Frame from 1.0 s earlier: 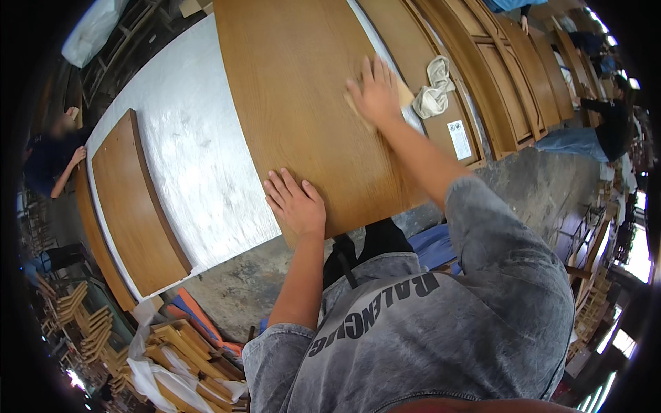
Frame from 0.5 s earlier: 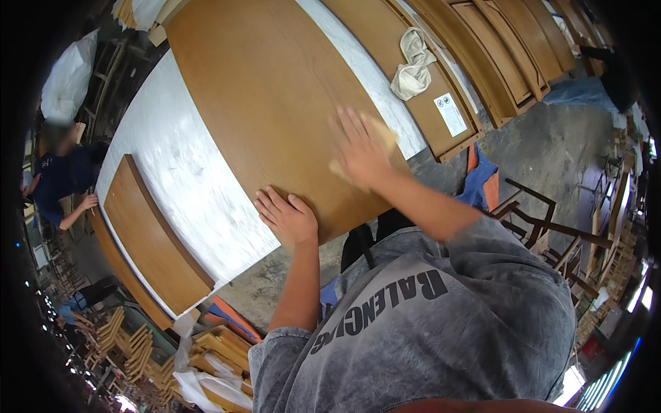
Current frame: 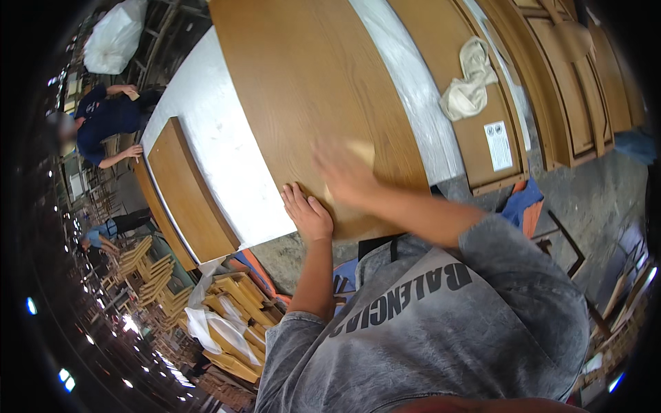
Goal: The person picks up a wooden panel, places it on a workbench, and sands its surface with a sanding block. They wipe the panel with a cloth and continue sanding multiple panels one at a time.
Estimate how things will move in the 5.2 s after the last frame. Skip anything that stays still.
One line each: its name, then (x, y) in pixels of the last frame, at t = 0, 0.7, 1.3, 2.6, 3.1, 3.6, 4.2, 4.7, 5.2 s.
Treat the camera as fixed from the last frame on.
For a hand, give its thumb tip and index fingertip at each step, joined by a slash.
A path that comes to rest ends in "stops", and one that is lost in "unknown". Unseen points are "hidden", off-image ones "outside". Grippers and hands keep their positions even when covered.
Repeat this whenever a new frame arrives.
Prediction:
tan sanding block: (349, 170) (360, 188) (334, 214) (382, 190) (382, 183) (314, 171) (286, 130) (299, 138) (338, 175)
left hand: (311, 195)/(293, 182) (315, 196)/(300, 181) (313, 213)/(325, 209) (303, 182)/(299, 169) (294, 156)/(295, 153) (302, 204)/(317, 196) (301, 207)/(313, 199) stops
right hand: (329, 177)/(316, 154) (341, 194)/(344, 161) (320, 212)/(313, 184) (366, 176)/(371, 152) (364, 172)/(370, 146) (299, 173)/(288, 148) (275, 141)/(267, 115) (287, 144)/(276, 118) (320, 171)/(319, 144)

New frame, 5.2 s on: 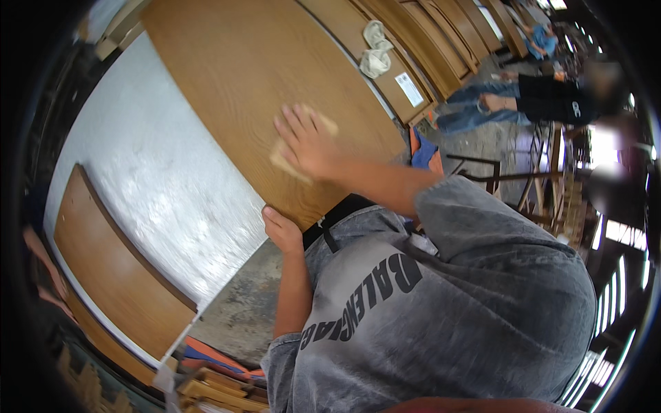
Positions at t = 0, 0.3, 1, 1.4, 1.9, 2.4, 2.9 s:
tan sanding block: (304, 145) (332, 131) (338, 171) (345, 139) (359, 139) (325, 79) (316, 56)
left hand: (266, 208)/(270, 203) (267, 206)/(271, 203) (267, 209)/(273, 207) (268, 211)/(275, 210) (265, 217)/(267, 221) (288, 197)/(259, 202) (273, 145)/(239, 147)
right hand: (282, 150)/(277, 118) (311, 129)/(314, 99) (320, 176)/(318, 147) (325, 139)/(328, 109) (342, 147)/(337, 117) (307, 81)/(305, 56) (297, 58)/(293, 36)

